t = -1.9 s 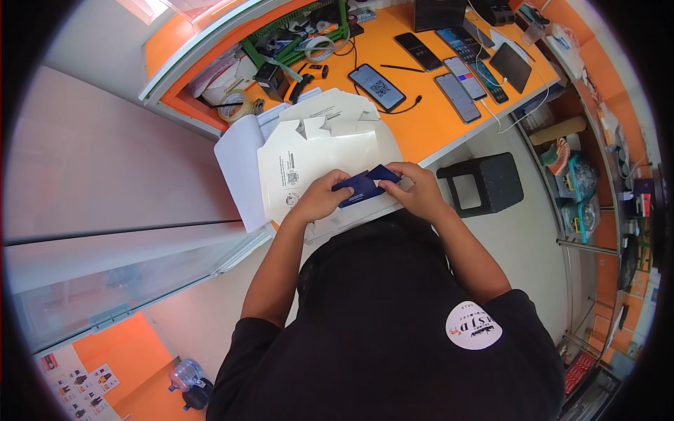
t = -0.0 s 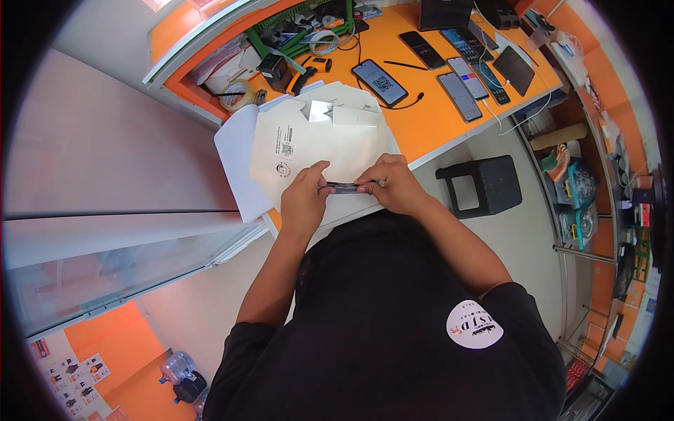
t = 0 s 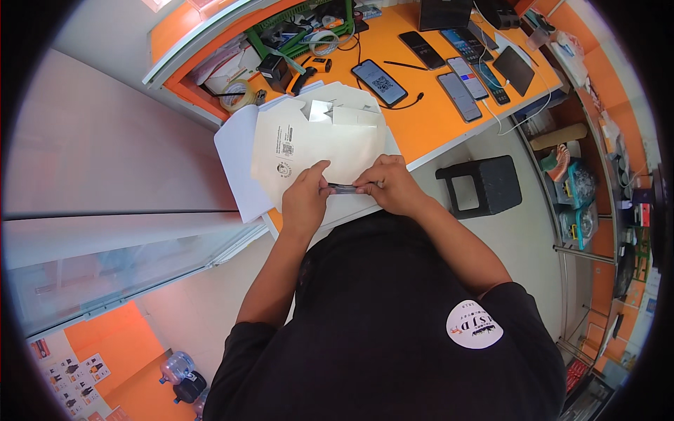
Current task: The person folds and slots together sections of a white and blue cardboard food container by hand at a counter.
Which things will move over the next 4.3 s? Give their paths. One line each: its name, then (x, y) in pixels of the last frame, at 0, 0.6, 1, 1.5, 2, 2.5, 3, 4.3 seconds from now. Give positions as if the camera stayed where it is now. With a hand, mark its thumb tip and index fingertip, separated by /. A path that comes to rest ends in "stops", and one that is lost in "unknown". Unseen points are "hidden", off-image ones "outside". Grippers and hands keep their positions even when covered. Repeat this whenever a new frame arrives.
white and blue cardboard food box: (329, 151) (332, 145) (336, 148) (363, 176) (371, 126) (368, 137) (361, 138) (534, 188)
left hand: (331, 192)/(326, 165) (342, 194)/(343, 165) (337, 200)/(320, 173) (350, 230)/(330, 177) (342, 194)/(325, 152) (350, 186)/(350, 161) (350, 185)/(354, 159) (308, 187)/(280, 158)
right hand: (360, 192)/(357, 187) (352, 193)/(348, 181) (420, 137)/(418, 125) (415, 130)/(396, 127) (412, 109)/(409, 108) (390, 142)/(397, 121) (382, 157)/(381, 131) (503, 198)/(520, 209)

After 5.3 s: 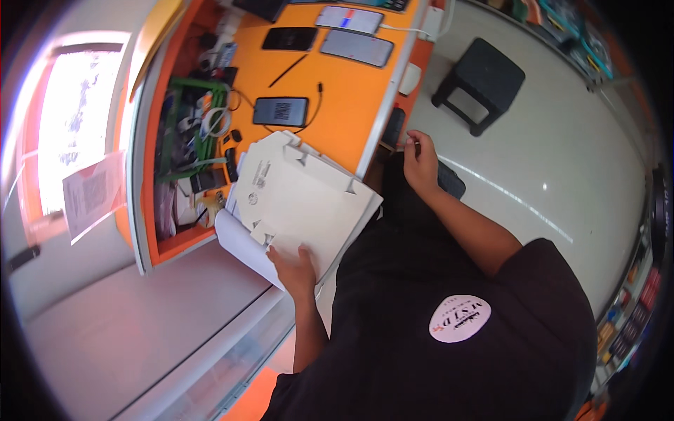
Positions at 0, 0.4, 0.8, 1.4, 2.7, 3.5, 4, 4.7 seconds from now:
white and blue cardboard food box: (301, 203) (301, 203) (301, 203) (266, 211) (236, 252) (232, 273) (234, 265) (258, 238)
left hand: (302, 249)/(272, 249) (322, 240)/(289, 241) (328, 240)/(300, 234) (292, 203)/(300, 196) (241, 262)/(241, 248) (257, 275)/(252, 261) (284, 281)/(270, 255) (314, 245)/(262, 214)
right hand: (402, 143)/(403, 136) (349, 191)/(347, 165) (342, 178)/(341, 170) (311, 233)/(304, 218) (306, 263)/(277, 262) (302, 270)/(277, 268) (290, 264)/(264, 219) (295, 234)/(270, 207)

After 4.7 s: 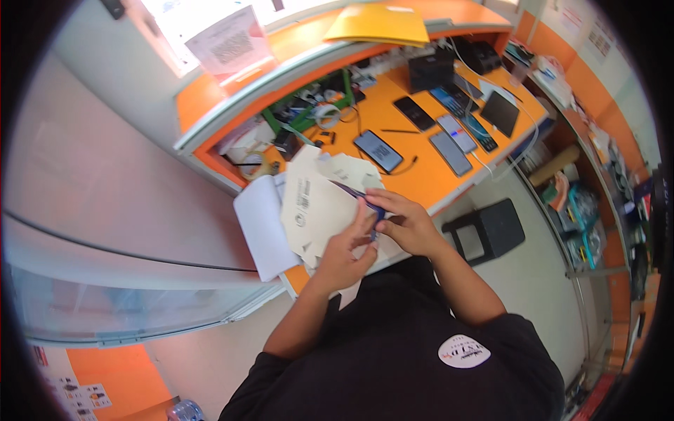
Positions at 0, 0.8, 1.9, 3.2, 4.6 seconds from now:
white and blue cardboard food box: (335, 213) (338, 233) (339, 222) (340, 222) (340, 211)
left hand: (377, 246)/(358, 198) (362, 276)/(365, 264) (361, 244)/(364, 242) (369, 250)/(371, 240) (344, 246)/(336, 242)
right hand: (377, 228)/(368, 199) (395, 217)/(404, 199) (393, 242)/(392, 235) (382, 247)/(381, 244) (369, 251)/(364, 251)

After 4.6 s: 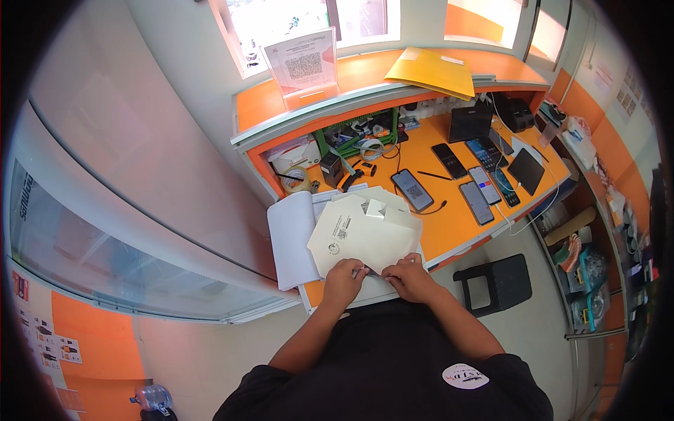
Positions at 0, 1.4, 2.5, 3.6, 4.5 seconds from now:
white and blue cardboard food box: (369, 239) (374, 241) (391, 233) (393, 243) (406, 238)
left hand: (367, 271)/(360, 266) (370, 274)/(371, 270) (390, 280)/(387, 259) (381, 287)/(364, 252) (388, 269)/(391, 247)
right hand: (389, 280)/(384, 279) (394, 276)/(388, 273) (392, 271)/(389, 259) (444, 216)/(431, 213) (422, 231)/(429, 222)

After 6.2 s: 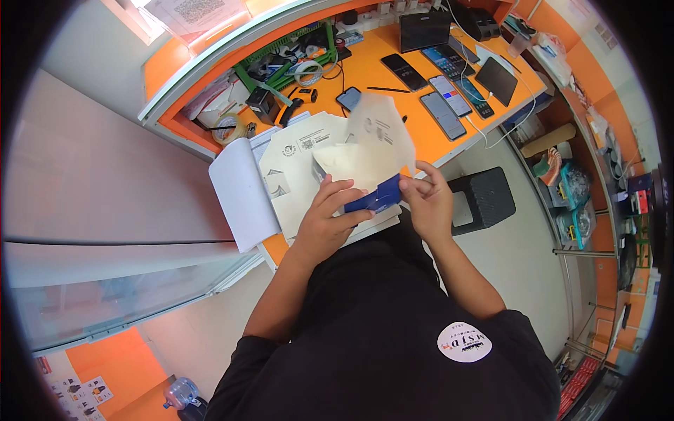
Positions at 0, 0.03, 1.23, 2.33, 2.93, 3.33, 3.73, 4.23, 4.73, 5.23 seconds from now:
white and blue cardboard food box: (305, 174) (305, 174) (305, 174) (305, 174) (305, 174) (324, 182) (325, 181) (323, 180) (318, 176) (319, 165)
left hand: (354, 219)/(372, 212) (355, 221)/(373, 215) (298, 233)/(266, 213) (316, 232)/(288, 218) (309, 228)/(285, 214) (309, 230)/(283, 217) (324, 238)/(325, 203) (333, 244)/(351, 211) (340, 190)/(333, 185) (334, 169)/(337, 166)
right hand: (397, 186)/(410, 164) (400, 189)/(413, 167) (386, 200)/(382, 185) (378, 194)/(383, 176) (365, 191)/(363, 181) (371, 189)/(371, 179) (370, 191)/(374, 178) (357, 206)/(359, 196) (362, 202)/(353, 191) (383, 210)/(384, 191)

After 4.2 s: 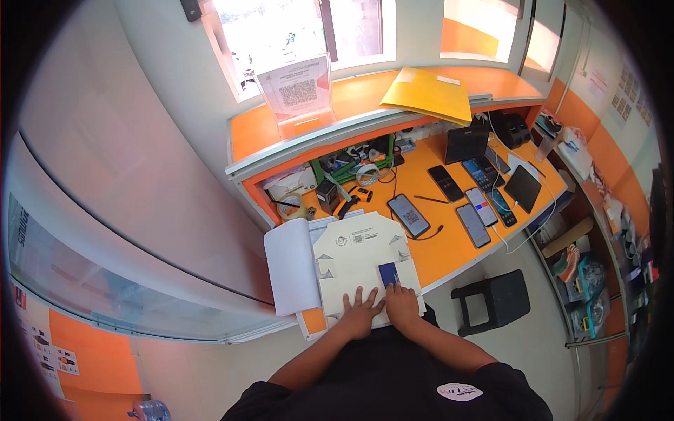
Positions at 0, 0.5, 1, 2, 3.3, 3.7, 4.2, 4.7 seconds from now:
white and blue cardboard food box: (365, 270) (364, 267) (371, 258) (364, 256) (370, 277) stops
left hand: (362, 326)/(383, 301) (379, 281)/(374, 276) (381, 264)/(383, 262) (387, 278)/(390, 268) (384, 306)/(384, 306) (385, 298)/(389, 294) (391, 299)/(396, 296) (390, 300)/(398, 296)
right hand: (390, 297)/(392, 289) (396, 294)/(390, 284) (414, 302)/(418, 287) (402, 291)/(399, 278) (416, 313)/(417, 307) (412, 301)/(414, 291) (408, 304)/(406, 296) (412, 300)/(412, 292)

